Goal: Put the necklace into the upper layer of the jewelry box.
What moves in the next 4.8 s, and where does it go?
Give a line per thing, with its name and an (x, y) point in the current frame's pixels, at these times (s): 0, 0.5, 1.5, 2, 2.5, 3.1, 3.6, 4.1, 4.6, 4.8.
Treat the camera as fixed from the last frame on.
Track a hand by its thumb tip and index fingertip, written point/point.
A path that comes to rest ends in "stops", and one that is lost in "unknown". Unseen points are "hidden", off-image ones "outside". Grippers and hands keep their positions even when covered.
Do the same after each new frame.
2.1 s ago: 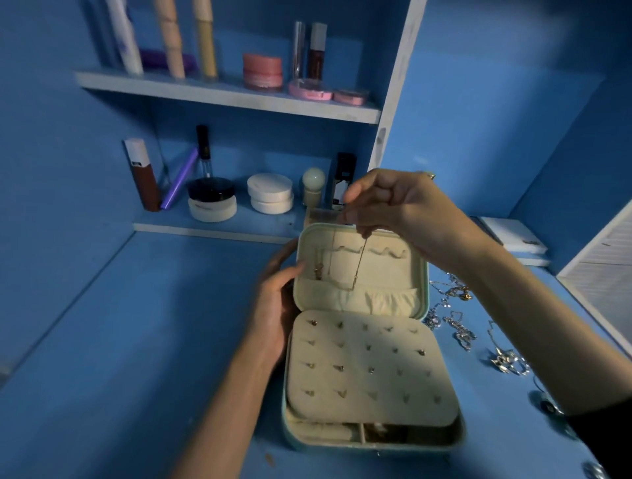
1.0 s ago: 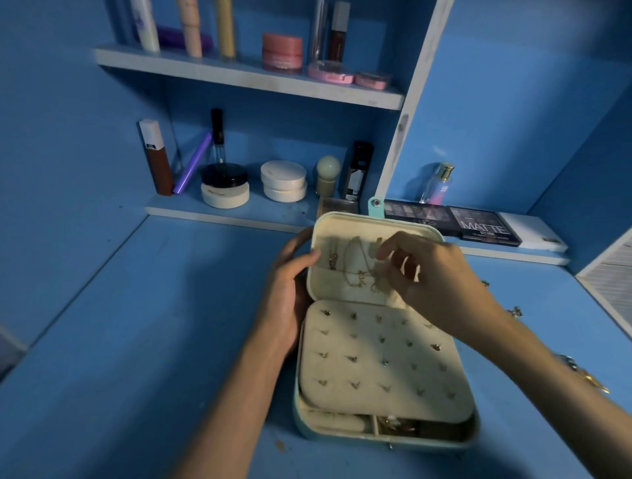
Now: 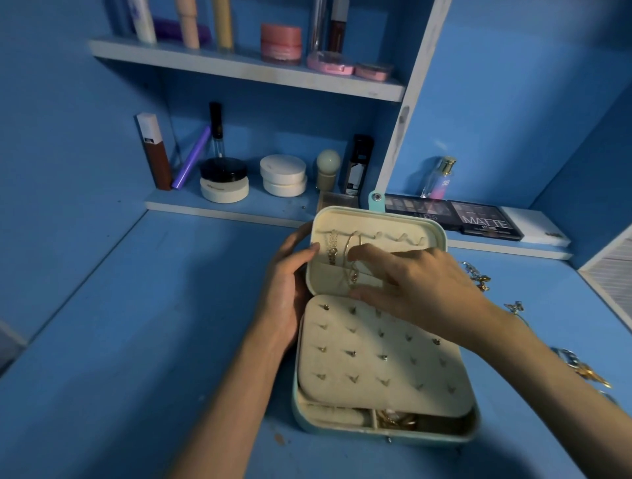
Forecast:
right hand: (350, 288)/(351, 261) (373, 249)/(369, 248) (376, 257)/(362, 247) (381, 267)/(355, 258) (384, 269)/(346, 258) (384, 272)/(345, 257) (382, 276)/(353, 273) (380, 280)/(367, 267) (379, 279)/(357, 273) (386, 276)/(365, 271)

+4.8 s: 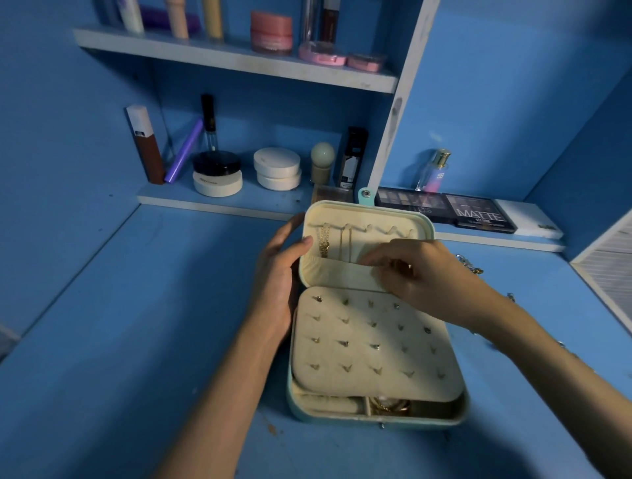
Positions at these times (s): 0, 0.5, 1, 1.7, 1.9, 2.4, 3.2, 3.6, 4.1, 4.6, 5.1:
mint green jewelry box: (372, 316) (371, 327) (378, 332) stops
gold link chain necklace with charm: (472, 274) (472, 274) (472, 274) (472, 274) (472, 274) (472, 274) hidden hidden hidden (486, 285) (489, 288)
silver necklace with round pendant: hidden (441, 302) (441, 302) (441, 302) (441, 302) (441, 302) (441, 302) (441, 302) (441, 302) (450, 301) (459, 301)
left hand: (312, 241)/(309, 213) (307, 248)/(314, 235) (368, 221)/(372, 199) (481, 262)/(489, 249) (486, 267)/(496, 257) (497, 266)/(506, 255) (504, 280)/(511, 299) (491, 317)/(494, 313) (452, 269)/(460, 266) (451, 318)/(453, 301) (457, 298)/(458, 295)
right hand: (378, 269)/(358, 264) (442, 251)/(419, 254) (461, 306)/(475, 308) (508, 284)/(508, 290) (508, 296)/(515, 298) (507, 309)/(518, 320) (497, 268)/(495, 272) (472, 272)/(471, 260) (485, 270)/(481, 274) (497, 263)/(493, 267) (486, 275)/(483, 278)

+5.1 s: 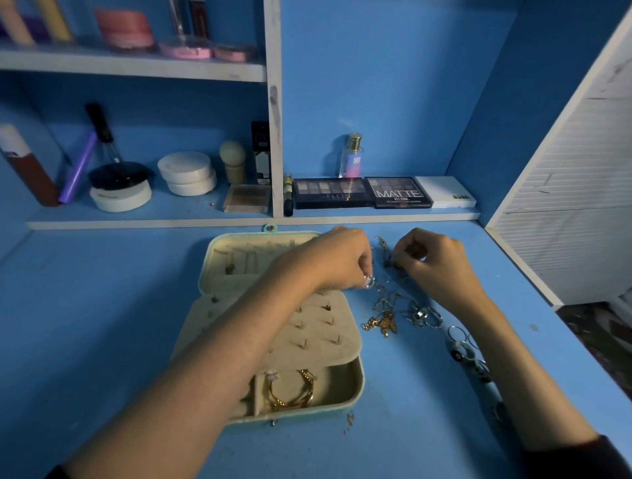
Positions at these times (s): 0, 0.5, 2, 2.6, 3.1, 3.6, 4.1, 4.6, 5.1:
gold link chain necklace with charm: (395, 264) (393, 266) (393, 266) (393, 266) (396, 265) (369, 243) (321, 239) (264, 256) (271, 262)
silver necklace with round pendant: (369, 281) (386, 225) (417, 220) (431, 219) (420, 225) (388, 248) (372, 253) hidden hidden
left hand: (368, 279)/(370, 276) (390, 228)/(388, 223) (379, 237)/(370, 244) (379, 248)/(387, 251) (385, 272)/(377, 264) (381, 207)/(387, 205) (327, 192)/(342, 186) (254, 234)/(265, 227) (247, 235)/(257, 230)
right hand: (398, 252)/(394, 256) (392, 230)/(388, 239) (435, 219)/(437, 220) (434, 226)/(433, 228) (424, 230)/(422, 231) (398, 247)/(398, 254) (324, 213)/(330, 224) (275, 222)/(270, 225) (278, 235)/(278, 242)

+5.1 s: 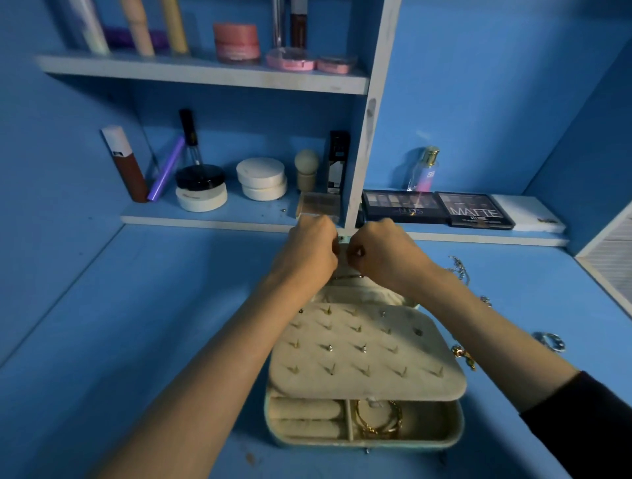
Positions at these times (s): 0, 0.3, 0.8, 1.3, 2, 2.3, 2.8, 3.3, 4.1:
mint green jewelry box: (360, 348) (360, 348) (360, 348) (358, 336) (358, 332) (358, 330) (358, 330) (358, 331) (354, 342)
gold link chain necklace with charm: (348, 276) (348, 276) (348, 276) (346, 264) (347, 255) (347, 255) (349, 254) (350, 264) (350, 264)
left hand: (324, 245)/(331, 241) (348, 269)/(352, 242) (289, 248)/(286, 235) (291, 242)/(291, 222) (291, 235)/(284, 211) (290, 235)/(283, 210) (287, 237)/(283, 210) (288, 237)/(283, 210) (287, 248)/(292, 237)
right hand: (353, 248)/(351, 255) (353, 271)/(342, 250) (363, 280)/(365, 283) (369, 277)/(363, 279) (374, 288)/(354, 278) (373, 288)/(351, 257) (372, 287)/(339, 263) (371, 280)/(359, 275) (459, 288)/(465, 283)

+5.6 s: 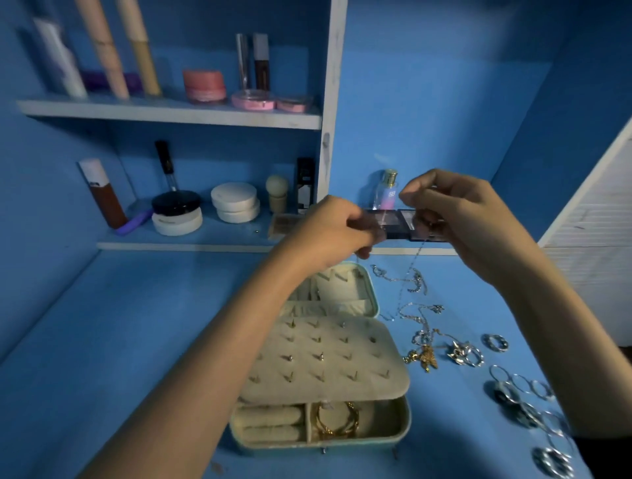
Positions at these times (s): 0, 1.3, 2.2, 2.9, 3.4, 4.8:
mint green jewelry box: (322, 358) (322, 358) (322, 358) (322, 358) (322, 358) (316, 342)
silver necklace with round pendant: (412, 265) (339, 268) (333, 297) (330, 298) (325, 296) (318, 276)
left hand: (387, 234)/(382, 241) (318, 300)/(333, 289) (326, 254)/(326, 253) (327, 275)/(336, 256) (250, 259)/(260, 244) (255, 257)/(239, 224)
right hand: (402, 197)/(406, 201) (372, 151)/(365, 154) (352, 258)/(343, 268) (354, 265)/(339, 260) (337, 283)/(333, 292) (345, 298)/(350, 294)

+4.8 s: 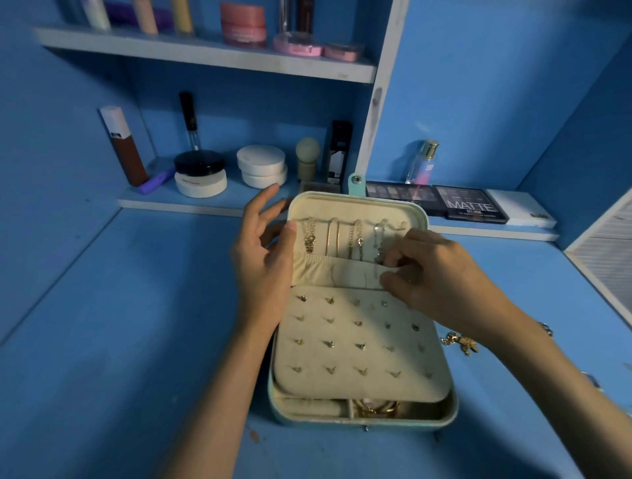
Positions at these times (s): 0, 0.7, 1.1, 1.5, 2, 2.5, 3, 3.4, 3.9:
mint green jewelry box: (360, 316) (361, 314) (362, 314) (362, 314) (361, 314) (359, 315) (359, 315) (356, 324) (360, 332)
thin silver pendant necklace: (452, 262) (452, 262) (452, 262) (452, 262) (452, 262) (453, 260) (456, 237) (456, 233) (438, 221)
left hand: (292, 223)/(277, 186) (293, 223)/(274, 185) (295, 223)/(274, 184) (295, 223)/(274, 185) (295, 224)/(279, 185) (294, 225)/(280, 187) (294, 225)/(281, 189) (292, 233)/(286, 201) (334, 218)/(343, 193)
right hand: (385, 273)/(391, 270) (378, 277)/(378, 264) (375, 279)/(378, 268) (379, 281)/(383, 271) (455, 234)/(444, 232) (456, 261)/(457, 261) (475, 221)/(469, 226) (484, 183)/(492, 182) (453, 188)/(454, 164)

